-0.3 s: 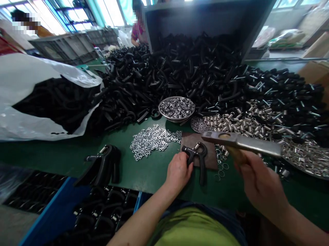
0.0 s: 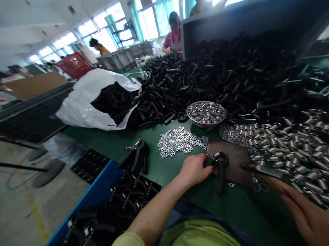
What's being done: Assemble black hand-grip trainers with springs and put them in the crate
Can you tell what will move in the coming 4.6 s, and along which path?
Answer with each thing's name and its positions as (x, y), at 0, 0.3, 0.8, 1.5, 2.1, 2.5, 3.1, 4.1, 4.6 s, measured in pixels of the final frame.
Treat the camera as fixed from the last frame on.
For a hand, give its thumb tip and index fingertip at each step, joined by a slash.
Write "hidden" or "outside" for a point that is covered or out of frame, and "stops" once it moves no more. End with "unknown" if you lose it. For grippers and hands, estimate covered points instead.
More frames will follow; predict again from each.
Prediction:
black hand-grip trainer: (217, 167) (139, 149) (142, 155) stops
black slotted grip handle: hidden hidden hidden (244, 104) (184, 139) (187, 152) (215, 169) (225, 187) (233, 200)
steel coil spring: hidden hidden hidden hidden (279, 168) (256, 176) (241, 179) (241, 170) (246, 183)
left hand: (209, 166)/(204, 162) (140, 145)/(138, 146) (182, 132)/(183, 128) (239, 114)/(246, 112) (191, 140)/(189, 138) (186, 154)/(187, 151) (230, 181)/(223, 172) (241, 183)/(234, 180) (255, 212)/(243, 205)

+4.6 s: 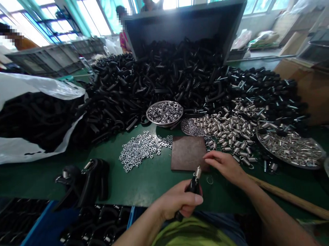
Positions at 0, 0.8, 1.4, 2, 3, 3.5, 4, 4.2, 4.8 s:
black slotted grip handle: (190, 192) (189, 175) (192, 174) (180, 169) (186, 169) (186, 164) (182, 164) (184, 166) (182, 160)
steel coil spring: (198, 172) (188, 151) (194, 153) (182, 150) (181, 148) (181, 150) (178, 149) (179, 148) (188, 149)
black-knobbed adjustment screw: hidden hidden hidden hidden (195, 158) (193, 163) (190, 160) (194, 161) (189, 162)
left hand: (204, 197)/(199, 193) (189, 156)/(198, 167) (198, 165)/(199, 173) (184, 153)/(189, 164) (182, 153)/(186, 159) (184, 156)/(185, 156) (182, 155)/(183, 158) (183, 155)/(185, 157) (192, 167)/(183, 154)
right hand: (206, 160)/(202, 160) (202, 161)/(200, 160) (197, 168)/(193, 165) (229, 134)/(227, 135) (203, 163)/(193, 160) (190, 158)/(193, 160) (193, 161)/(187, 157) (191, 162)/(187, 156) (191, 147)/(190, 151)

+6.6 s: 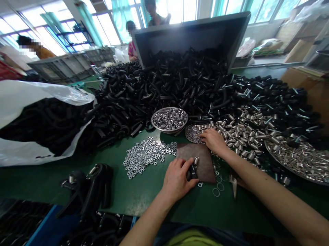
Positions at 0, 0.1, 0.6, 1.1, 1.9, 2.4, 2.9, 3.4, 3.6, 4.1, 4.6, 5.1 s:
wooden-handled hammer: (260, 196) (260, 196) (260, 196) (260, 196) (260, 196) (254, 184) (235, 187) (248, 198) (255, 204) stops
black slotted grip handle: (191, 174) (191, 173) (180, 167) (182, 173) (195, 177) (195, 177) (195, 177) (193, 173) (210, 184) (208, 185) (208, 187) (208, 190)
steel coil spring: (196, 161) (196, 160) (171, 158) stops
black-knobbed adjustment screw: (195, 176) (195, 175) hidden hidden (199, 183) (200, 182) (200, 183) (200, 176) (224, 190) hidden hidden hidden
left hand: (197, 181)/(193, 160) (197, 181)/(194, 160) (175, 154)/(181, 154) (178, 161)/(185, 158) (202, 190)/(196, 168) (202, 190)/(194, 169) (202, 190)/(195, 171) (207, 183)/(192, 166) (220, 198)/(207, 173) (131, 127)/(133, 126) (126, 125)/(127, 126) (122, 125)/(125, 126)
right hand: (203, 138)/(201, 140) (202, 137)/(201, 140) (199, 148)/(198, 148) (191, 162)/(192, 162) (230, 182)/(228, 175) (253, 189)/(243, 176) (233, 184)/(222, 172) unknown

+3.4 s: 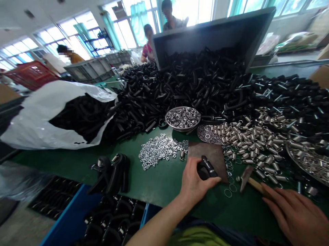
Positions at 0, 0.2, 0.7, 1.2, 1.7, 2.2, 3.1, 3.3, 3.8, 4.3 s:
wooden-handled hammer: (271, 198) (277, 202) stops
black slotted grip handle: (205, 169) (223, 181) (220, 184) (220, 186) (220, 187) (212, 192) (175, 181) (174, 181) (192, 193) (199, 185)
steel coil spring: (182, 155) (182, 155) (182, 155) (182, 155) (182, 155) hidden hidden hidden (199, 175) (199, 168)
black hooked grip handle: hidden hidden hidden hidden hidden (186, 165) (163, 175) (161, 176) (180, 178) (185, 173)
black-knobbed adjustment screw: (213, 174) (237, 188) hidden hidden hidden (230, 178) (188, 175) (187, 176) (205, 193) (212, 182)
left hand: (219, 180)/(204, 163) (234, 196)/(220, 171) (147, 124)/(148, 123) (142, 122)/(143, 122) (139, 121)/(142, 122) (203, 177)/(194, 162) (181, 181)/(171, 170) (178, 183)/(168, 171) (193, 196)/(187, 168) (201, 187)/(186, 154)

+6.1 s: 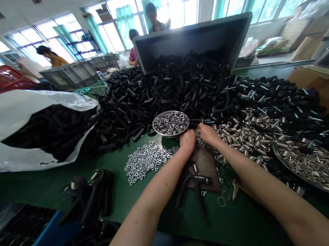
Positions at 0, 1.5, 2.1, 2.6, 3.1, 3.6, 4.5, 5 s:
wooden-handled hammer: (267, 208) (267, 208) (242, 184) (243, 212) (237, 208) (282, 221) (265, 211) (265, 211)
black slotted grip handle: (199, 193) (199, 191) (199, 192) (199, 192) (198, 193) (180, 179) (185, 182) (185, 182)
black hooked grip handle: (184, 184) (187, 167) (186, 171) (186, 172) (185, 173) (197, 181) (201, 184) (201, 184)
black-knobbed adjustment screw: (209, 180) (208, 179) (208, 180) (208, 179) (207, 180) (179, 166) (181, 168) (181, 168)
right hand: (197, 131)/(197, 130) (208, 171)/(205, 167) (238, 180)/(227, 169) (245, 198)/(238, 189) (228, 200)/(218, 183) (259, 205)/(253, 192) (208, 140)/(207, 142) (209, 142)/(209, 141)

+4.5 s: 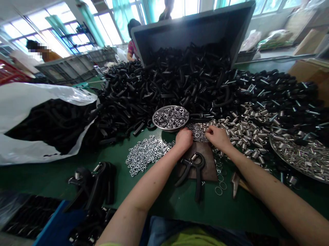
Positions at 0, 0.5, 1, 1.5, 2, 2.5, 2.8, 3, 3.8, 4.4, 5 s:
wooden-handled hammer: (260, 198) (260, 198) (260, 198) (260, 198) (260, 198) (260, 198) (262, 196) (267, 200) (222, 171) (221, 182) (227, 174)
left hand: (193, 136)/(192, 136) (193, 134)/(194, 132) (184, 153)/(182, 153) (182, 160)/(181, 161) (197, 166)/(194, 165) (197, 166)/(194, 164) (197, 166)/(194, 164) (197, 167)/(194, 164) (191, 172)/(196, 164) (186, 180)/(188, 173) (185, 180)/(187, 172)
right hand: (207, 133)/(206, 135) (208, 135)/(208, 134) (198, 154)/(199, 153) (195, 155)/(197, 154) (196, 155)/(197, 153) (200, 158)/(196, 152) (244, 188)/(240, 176) (266, 202)/(269, 200) (220, 167)/(211, 153) (229, 183)/(213, 166) (225, 172)/(214, 154)

